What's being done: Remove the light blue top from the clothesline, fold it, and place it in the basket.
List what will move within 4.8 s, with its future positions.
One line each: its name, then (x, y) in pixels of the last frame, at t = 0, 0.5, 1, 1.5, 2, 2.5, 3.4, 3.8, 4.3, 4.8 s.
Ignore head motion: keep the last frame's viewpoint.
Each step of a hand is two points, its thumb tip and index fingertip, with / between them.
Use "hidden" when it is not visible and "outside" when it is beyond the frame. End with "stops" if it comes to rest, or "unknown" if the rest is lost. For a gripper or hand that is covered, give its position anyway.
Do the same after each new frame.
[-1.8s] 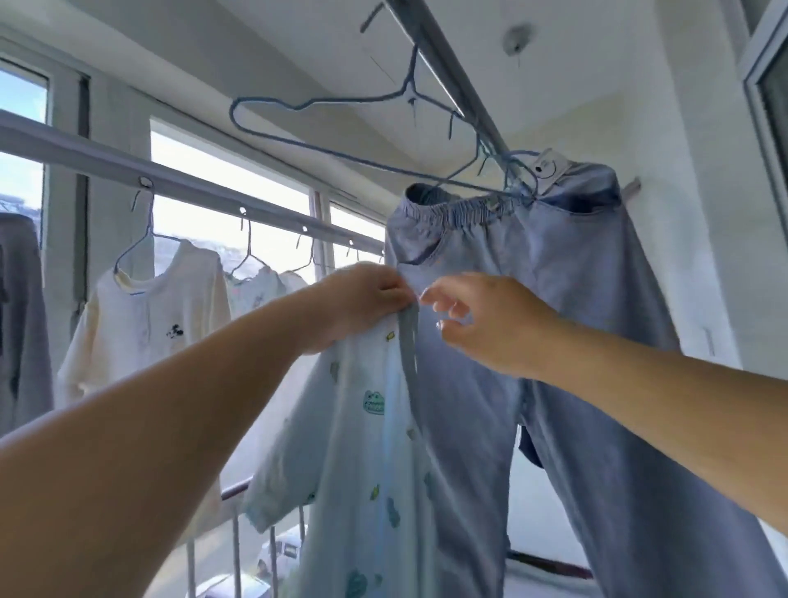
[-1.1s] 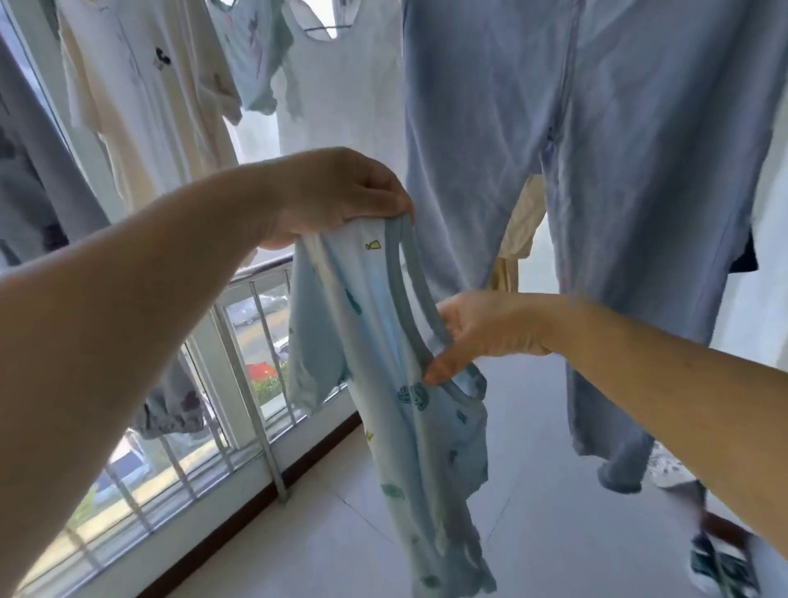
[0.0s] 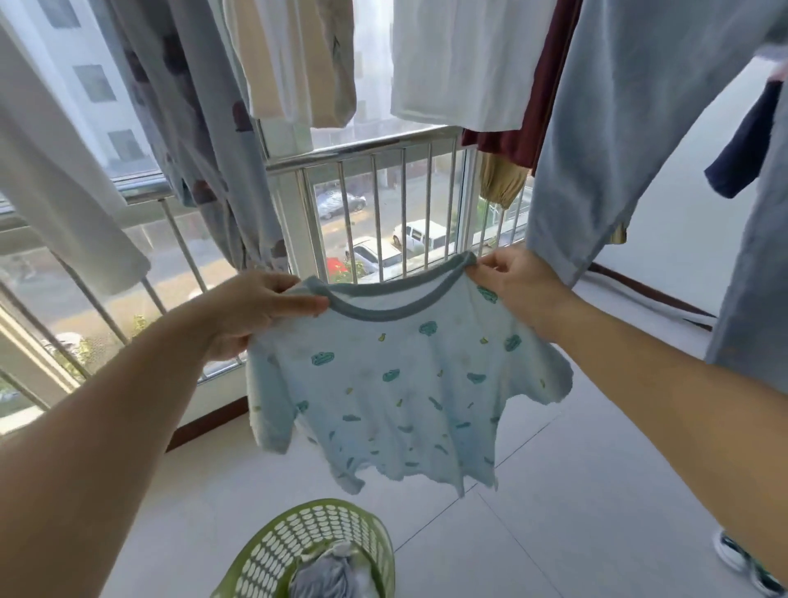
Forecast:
light blue patterned top: (400, 376) (336, 416) (232, 444) (169, 491) (156, 544) (187, 523) (255, 521) (263, 535) (262, 536) (280, 593)
left hand: (341, 317)/(325, 314) (319, 336)/(325, 338) (210, 351)/(220, 339) (167, 459)/(165, 431) (150, 505)/(148, 497) (174, 498)/(169, 492) (236, 527)/(234, 522) (244, 542)/(242, 548) (244, 551)/(251, 548) outside
right hand: (460, 256)/(467, 277) (324, 315)/(328, 329) (213, 360)/(220, 368) (167, 411)/(160, 410) (194, 495)/(196, 481) (257, 444)/(258, 459) (283, 479)/(288, 482) (279, 520)/(270, 512) (282, 520)/(270, 523) outside

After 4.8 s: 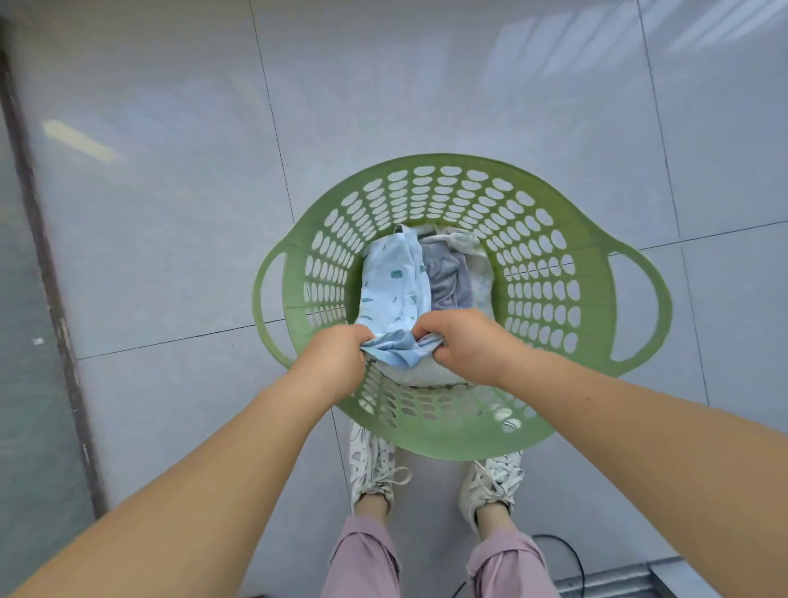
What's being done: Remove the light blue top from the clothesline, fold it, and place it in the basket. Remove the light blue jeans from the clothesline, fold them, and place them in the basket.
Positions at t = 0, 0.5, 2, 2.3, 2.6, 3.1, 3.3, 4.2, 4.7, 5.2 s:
light blue patterned top: (396, 296) (397, 276) hidden hidden hidden hidden hidden hidden hidden hidden
left hand: (348, 345)/(369, 347) (358, 276)/(359, 248) unknown
right hand: (436, 342)/(410, 340) (431, 253)/(425, 232) unknown

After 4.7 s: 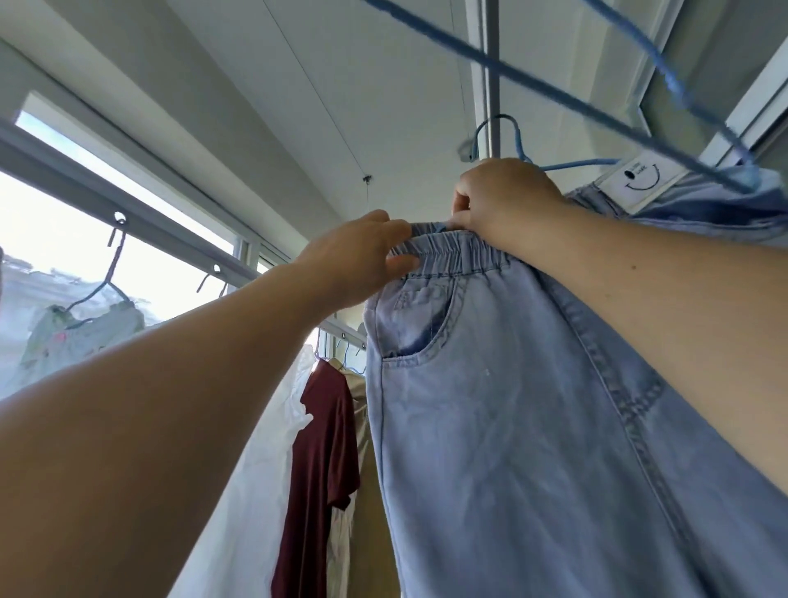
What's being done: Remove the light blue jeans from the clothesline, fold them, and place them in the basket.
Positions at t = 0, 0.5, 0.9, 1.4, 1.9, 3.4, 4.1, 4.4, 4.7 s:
light blue jeans: (554, 419) (511, 460) outside outside hidden hidden hidden hidden hidden
blue wire hanger: (523, 170) (454, 198) (437, 193) (565, 298) hidden hidden hidden hidden hidden
left hand: (423, 252)/(414, 234) (405, 306)/(370, 309) (447, 388)/(424, 381) outside outside unknown
right hand: (447, 215)/(461, 209) (440, 157)/(450, 160) (458, 271)/(438, 249) outside unknown

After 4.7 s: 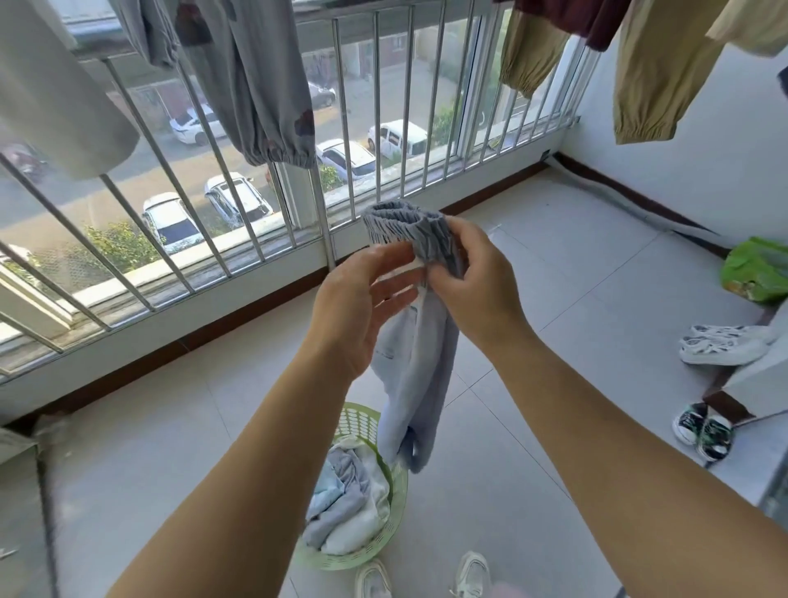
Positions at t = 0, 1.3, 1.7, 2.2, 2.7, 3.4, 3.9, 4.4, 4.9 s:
light blue jeans: (416, 339) (293, 337) (269, 381) (295, 365) (350, 463) (353, 474) (347, 461) (353, 482) (355, 486)
left hand: (382, 250)/(416, 252) (244, 272)/(231, 237) (221, 332)/(208, 303) (250, 337)/(239, 315) (334, 472)/(325, 447) (331, 464)/(323, 444) (324, 434)/(321, 418) (330, 485)/(333, 473) (318, 513)/(336, 495)
right hand: (420, 255)/(430, 217) (306, 271)/(290, 221) (274, 317)/(263, 294) (291, 319)/(285, 300) (378, 456)/(373, 440) (363, 439)/(361, 431) (359, 410)/(357, 407) (369, 459)/(358, 457) (381, 477)/(373, 479)

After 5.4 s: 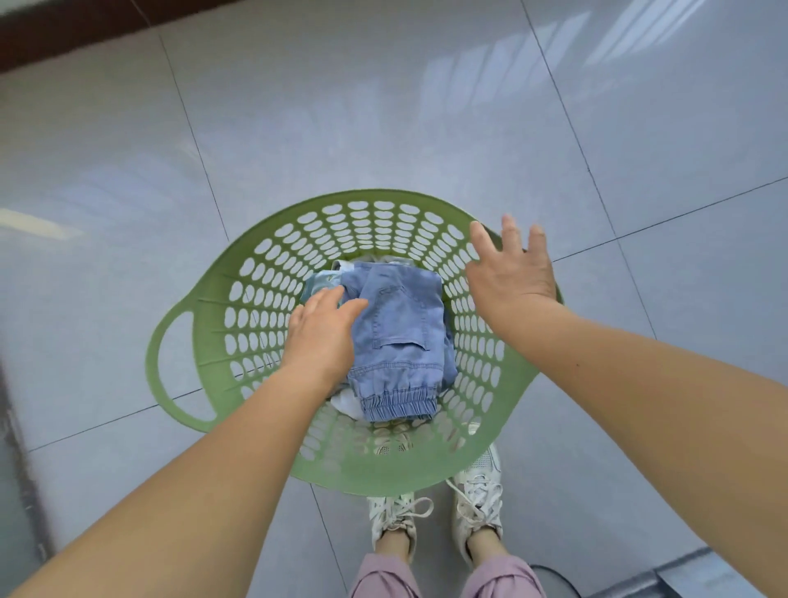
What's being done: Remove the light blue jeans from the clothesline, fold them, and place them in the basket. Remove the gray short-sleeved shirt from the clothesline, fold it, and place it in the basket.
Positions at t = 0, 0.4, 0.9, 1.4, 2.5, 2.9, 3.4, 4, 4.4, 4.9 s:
green plastic laundry basket: (363, 343) (389, 320) (594, 193) (734, 135) hidden hidden hidden hidden hidden hidden
left hand: (340, 327)/(362, 285) (409, 299)/(419, 258) (546, 243)/(549, 205) outside unknown
right hand: (489, 282)/(476, 269) (542, 244)/(513, 232) (723, 174)/(685, 167) outside unknown

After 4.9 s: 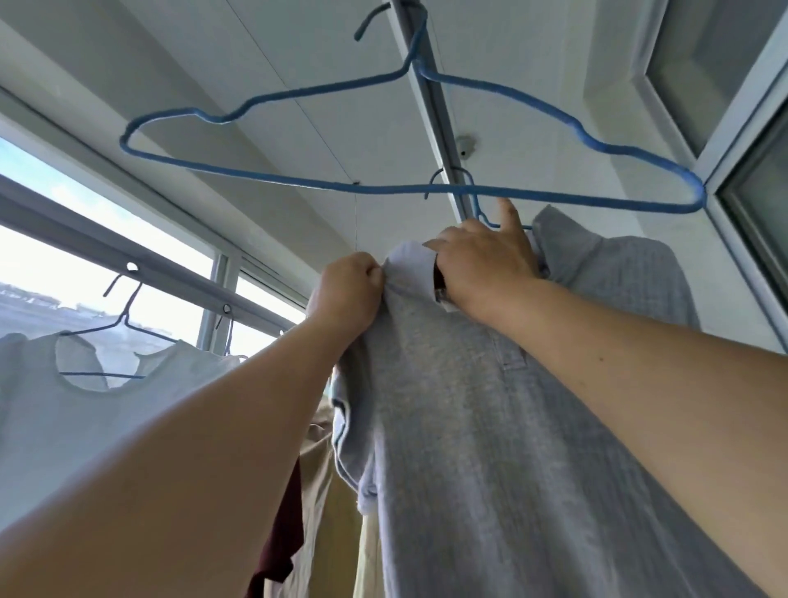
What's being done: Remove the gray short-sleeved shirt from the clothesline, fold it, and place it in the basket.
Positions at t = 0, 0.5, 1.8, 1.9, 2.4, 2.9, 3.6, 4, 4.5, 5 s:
gray short-sleeved polo shirt: (511, 419) (470, 424) outside outside outside outside outside outside outside outside
blue wire hanger: (483, 224) (450, 237) (493, 347) (493, 347) (493, 347) hidden hidden hidden hidden hidden
left hand: (373, 262)/(377, 283) (306, 290)/(314, 313) (381, 539)/(371, 572) (375, 558)/(364, 593) outside outside outside outside outside outside
right hand: (433, 258)/(421, 245) (441, 219)/(431, 240) outside outside outside outside outside outside outside outside

